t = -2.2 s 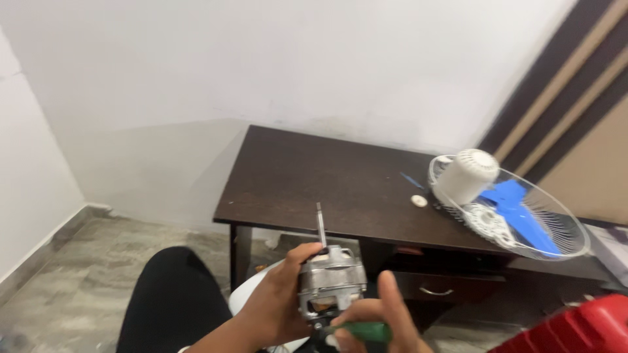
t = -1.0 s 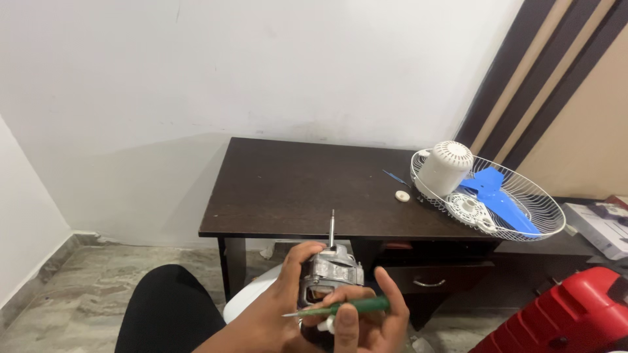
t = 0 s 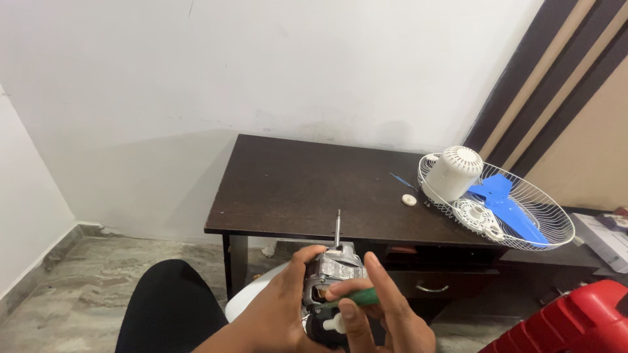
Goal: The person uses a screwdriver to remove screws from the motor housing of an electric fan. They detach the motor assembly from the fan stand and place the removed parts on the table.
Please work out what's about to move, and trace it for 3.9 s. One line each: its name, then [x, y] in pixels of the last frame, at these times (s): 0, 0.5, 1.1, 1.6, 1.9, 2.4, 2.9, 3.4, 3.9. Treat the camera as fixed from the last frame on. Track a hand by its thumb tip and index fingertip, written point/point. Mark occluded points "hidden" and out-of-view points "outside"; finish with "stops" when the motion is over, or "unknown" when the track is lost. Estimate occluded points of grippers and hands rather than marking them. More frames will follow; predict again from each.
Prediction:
green-handled screwdriver: [353, 300] [355, 301] [354, 304] [350, 303] [350, 304] [347, 307] [339, 311] [351, 302] [348, 302]
left hand: [336, 344]/[320, 249] [337, 338]/[318, 249] [339, 352]/[318, 247] outside/[317, 248] outside/[319, 251] [334, 337]/[321, 258] [333, 323]/[318, 253] [340, 334]/[323, 253] [340, 321]/[322, 252]
right hand: [345, 306]/[368, 258] [348, 307]/[371, 257] [346, 309]/[368, 260] [342, 306]/[359, 267] [338, 307]/[365, 272] [334, 312]/[348, 276] [336, 314]/[343, 282] [348, 301]/[349, 262] [331, 304]/[344, 261]

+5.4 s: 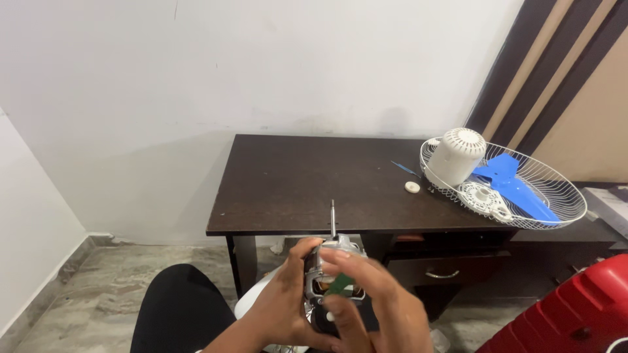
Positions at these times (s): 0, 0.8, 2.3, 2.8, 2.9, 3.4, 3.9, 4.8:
metal fan motor assembly: [334, 280] [334, 277] [330, 266] [305, 265] [306, 264] [297, 270] [300, 263] [304, 273]
green-handled screwdriver: [336, 289] [349, 296] [333, 305] [455, 230] [449, 223] [440, 215] [423, 231] [422, 228]
left hand: [341, 345]/[315, 238] [338, 338]/[313, 241] [324, 287]/[307, 235] [308, 312]/[283, 228] [308, 317]/[282, 228] [277, 230]/[291, 233] [286, 246]/[283, 231] [303, 328]/[278, 240]
right hand: [331, 298]/[345, 260] [332, 295]/[339, 281] [323, 298]/[333, 287] [440, 226]/[444, 212] [437, 218]/[436, 212] [426, 216]/[431, 216] [427, 230]/[422, 216] [406, 213]/[422, 201]

